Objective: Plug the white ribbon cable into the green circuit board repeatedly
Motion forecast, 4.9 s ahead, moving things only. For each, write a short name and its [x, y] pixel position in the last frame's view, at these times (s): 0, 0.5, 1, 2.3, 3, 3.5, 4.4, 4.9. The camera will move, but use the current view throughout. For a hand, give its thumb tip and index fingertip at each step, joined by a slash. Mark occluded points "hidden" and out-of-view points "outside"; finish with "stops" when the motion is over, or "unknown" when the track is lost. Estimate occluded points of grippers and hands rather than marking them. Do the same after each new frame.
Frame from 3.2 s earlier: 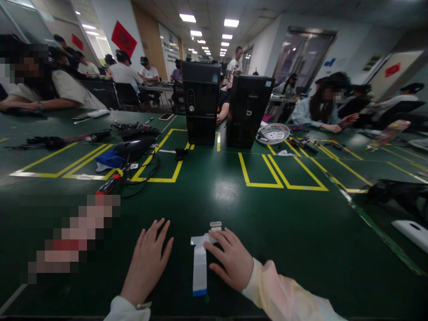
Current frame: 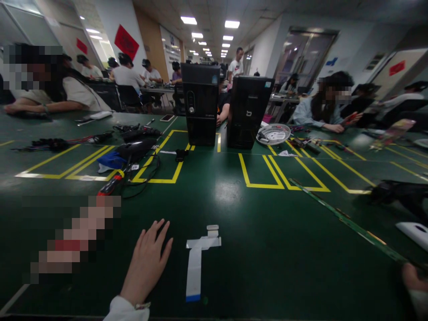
white ribbon cable: [196, 257] [196, 257] [196, 257] [196, 257] [196, 257] [196, 257] [206, 247] [206, 245]
long green circuit board: hidden hidden [300, 216] [199, 214] [200, 214] [199, 215] [202, 213] [202, 212]
left hand: [171, 240]/[169, 223] [171, 240]/[169, 223] [171, 240]/[169, 223] [171, 240]/[169, 223] [171, 241]/[169, 223] [171, 240]/[169, 223] [229, 253]/[229, 233] [228, 251]/[228, 231]

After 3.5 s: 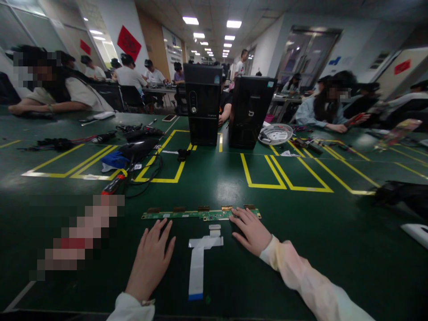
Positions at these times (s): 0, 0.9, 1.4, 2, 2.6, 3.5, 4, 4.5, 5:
white ribbon cable: [199, 256] [208, 246] stops
left hand: [174, 239]/[171, 222] [232, 253]/[231, 232] [230, 251]/[231, 231] [231, 252]/[231, 232] [231, 253]/[231, 233] [231, 253]/[231, 232] [228, 250]/[232, 232] [227, 250]/[232, 231] [190, 240]/[193, 223]

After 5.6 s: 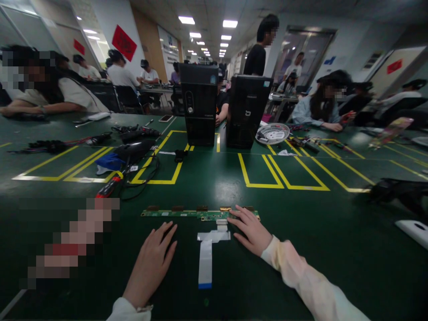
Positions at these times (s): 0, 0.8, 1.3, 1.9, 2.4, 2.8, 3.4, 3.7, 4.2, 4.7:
white ribbon cable: [207, 249] [207, 247] [266, 244] [320, 241] [326, 209] [329, 199] [327, 208] [324, 211] [281, 204] [202, 222]
long green circuit board: [201, 214] [203, 214] [267, 214] [328, 222] [349, 207] [350, 200] [348, 205] stops
right hand: [236, 233]/[227, 220] [229, 249]/[219, 227] [291, 252]/[281, 232] [351, 265]/[342, 243] [344, 222]/[349, 220] [341, 209]/[348, 212] [338, 213]/[344, 215] [338, 217]/[343, 215] [295, 209]/[292, 200] [220, 227]/[216, 212]

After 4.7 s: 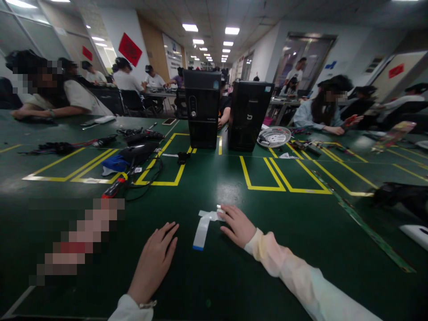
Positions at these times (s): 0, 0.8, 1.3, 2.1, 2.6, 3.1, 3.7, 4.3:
white ribbon cable: [204, 224] [176, 263] stops
long green circuit board: [350, 210] [350, 210] [350, 210] hidden hidden [302, 216] [225, 208] [204, 212]
right hand: [222, 228]/[218, 214] [210, 262]/[201, 236] [342, 223]/[371, 230] unknown

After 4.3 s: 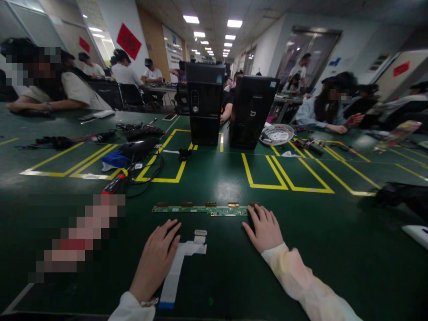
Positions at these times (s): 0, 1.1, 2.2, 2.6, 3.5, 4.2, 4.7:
white ribbon cable: [179, 260] [195, 248] [215, 237] [214, 238] [215, 238] stops
left hand: [179, 238]/[180, 223] [215, 260]/[218, 239] [239, 246]/[237, 227] [240, 245]/[238, 227] [240, 242]/[236, 224] [202, 243]/[200, 222] [185, 245]/[185, 226]
right hand: [245, 221]/[249, 207] [243, 227]/[236, 214] [244, 227]/[236, 214] [244, 228]/[237, 215] [243, 228]/[237, 215] [244, 228]/[237, 214] [237, 238]/[228, 223]

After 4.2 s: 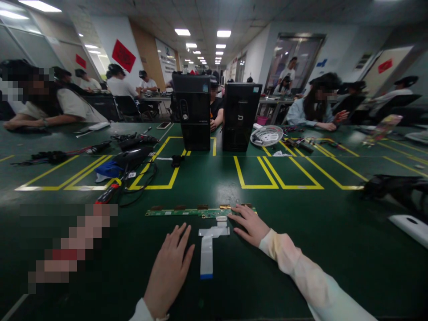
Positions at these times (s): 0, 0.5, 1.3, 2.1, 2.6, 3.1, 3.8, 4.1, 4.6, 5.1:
white ribbon cable: [208, 243] [208, 243] [271, 237] [306, 214] [324, 202] [324, 200] [317, 209] [280, 205] [211, 236] [182, 260]
long green circuit board: [201, 212] [199, 212] [267, 211] [314, 204] [339, 200] stops
left hand: [194, 247]/[191, 226] [177, 250]/[178, 231] [179, 249]/[179, 230] [179, 248]/[179, 230] [179, 248]/[179, 230] [179, 248]/[179, 229] [179, 249]/[179, 230] [179, 249]/[179, 230] [179, 248]/[179, 229] [177, 245]/[179, 229]
right hand: [236, 229]/[229, 216] [228, 239]/[220, 225] [294, 245]/[285, 226] unknown

